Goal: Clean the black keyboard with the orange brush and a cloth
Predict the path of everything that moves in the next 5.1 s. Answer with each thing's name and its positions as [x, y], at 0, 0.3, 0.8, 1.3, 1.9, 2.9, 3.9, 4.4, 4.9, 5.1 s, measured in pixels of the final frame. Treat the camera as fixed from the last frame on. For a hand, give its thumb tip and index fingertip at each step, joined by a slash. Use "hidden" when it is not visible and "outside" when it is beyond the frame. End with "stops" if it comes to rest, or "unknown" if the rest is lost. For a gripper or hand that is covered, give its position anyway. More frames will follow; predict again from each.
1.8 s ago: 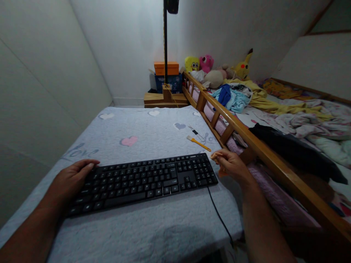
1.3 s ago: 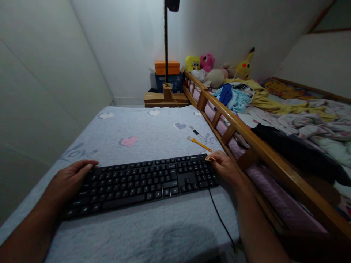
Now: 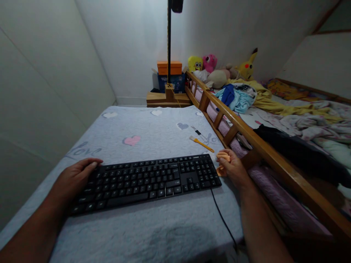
small orange cloth: [223, 164] [224, 166] [223, 166] [216, 169] [180, 201] [175, 205] [177, 204] [211, 160] stops
left hand: [97, 163]/[101, 163] [97, 163]/[101, 163] [97, 163]/[100, 164] [98, 171]/[99, 166] [172, 200]/[177, 198] [169, 195]/[168, 205] [167, 199]/[166, 187] [115, 167]/[113, 159] [91, 158]/[92, 159] [95, 161]/[97, 161]
right hand: [217, 157]/[219, 152] [222, 156]/[224, 152] [224, 154]/[229, 154] [222, 159]/[222, 158] [184, 200]/[195, 207] [169, 219]/[173, 216] [174, 208]/[169, 210] [211, 161]/[207, 162] stops

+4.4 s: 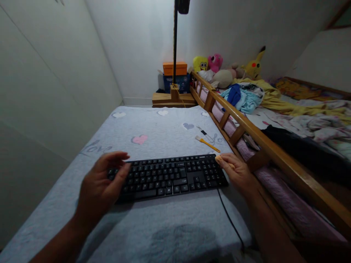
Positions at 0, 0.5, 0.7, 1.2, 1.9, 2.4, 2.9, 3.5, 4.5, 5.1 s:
small orange cloth: [219, 159] [218, 159] [217, 160] [221, 162] [219, 159] [219, 164] [223, 171] [219, 162] [224, 173] [224, 170]
left hand: [128, 164]/[126, 156] [105, 156]/[105, 156] [108, 158]/[110, 158] [112, 161]/[112, 161] stops
right hand: [218, 161]/[214, 161] [218, 159]/[213, 160] [217, 161]/[212, 161] [222, 163]/[218, 164] [220, 162]/[215, 161] [221, 166]/[215, 166] [224, 173]/[219, 175] [220, 163]/[215, 164] [224, 172]/[223, 178] [224, 169]/[221, 170]

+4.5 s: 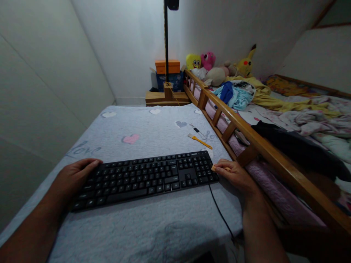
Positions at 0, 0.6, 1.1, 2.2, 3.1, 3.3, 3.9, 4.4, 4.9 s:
small orange cloth: [214, 169] [215, 166] [216, 168] [214, 167] [211, 163] [212, 166] [215, 175] [209, 158] [204, 156]
right hand: [214, 168]/[213, 173] [214, 165]/[212, 166] [216, 166]/[214, 168] [214, 165]/[212, 166] [212, 162]/[209, 164] [212, 165]/[210, 167] [216, 175]/[214, 177] [209, 159]/[208, 161] [204, 155]/[202, 157]

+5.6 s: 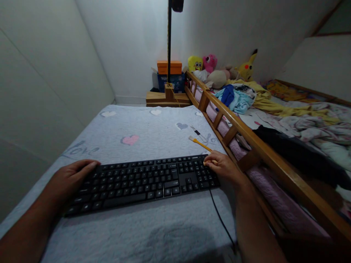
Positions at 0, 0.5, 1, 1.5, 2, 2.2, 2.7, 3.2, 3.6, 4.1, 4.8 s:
small orange cloth: [206, 164] [205, 161] [207, 169] [207, 161] [208, 168] [208, 170] [209, 167] [208, 171] [210, 176] [213, 182] [202, 159]
right hand: [206, 163]/[204, 165] [206, 160]/[203, 162] [208, 168]/[205, 170] [207, 160]/[205, 162] [208, 167]/[206, 169] [209, 169]/[207, 172] [209, 167]/[208, 169] [209, 169]/[207, 172] [212, 175]/[209, 178] [214, 181]/[212, 184] [202, 157]/[201, 160]

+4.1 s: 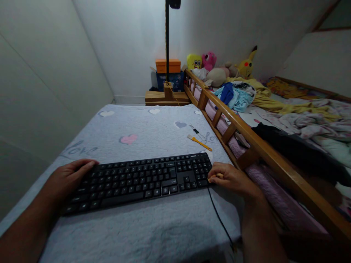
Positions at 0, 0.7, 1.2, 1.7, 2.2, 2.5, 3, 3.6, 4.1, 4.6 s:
small orange cloth: [211, 180] [200, 157] [198, 158] [200, 160] [199, 161] [195, 159] [200, 158] [200, 161] stops
right hand: [212, 179]/[210, 182] [200, 156]/[199, 158] [199, 158]/[197, 160] [200, 159]/[198, 162] [198, 160]/[196, 163] [195, 159]/[192, 161] [200, 157]/[197, 160] [200, 160]/[197, 162] stops

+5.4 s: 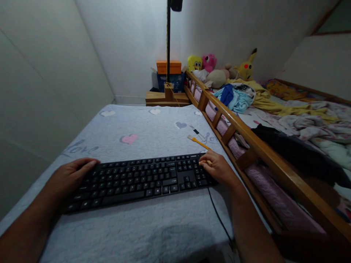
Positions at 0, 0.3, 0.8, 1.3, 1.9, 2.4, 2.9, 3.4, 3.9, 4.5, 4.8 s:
small orange cloth: [201, 163] [201, 160] [201, 160] [201, 163] [202, 165] [204, 168] [202, 165] [201, 164] [201, 165] [203, 170] [202, 170]
right hand: [202, 162]/[199, 164] [202, 160]/[199, 161] [201, 160]/[199, 162] [202, 163]/[200, 165] [203, 164]/[201, 166] [204, 167]/[202, 169] [203, 164]/[202, 166] [201, 164]/[200, 166] [202, 164]/[200, 166] [203, 169]/[201, 172] [203, 169]/[201, 172]

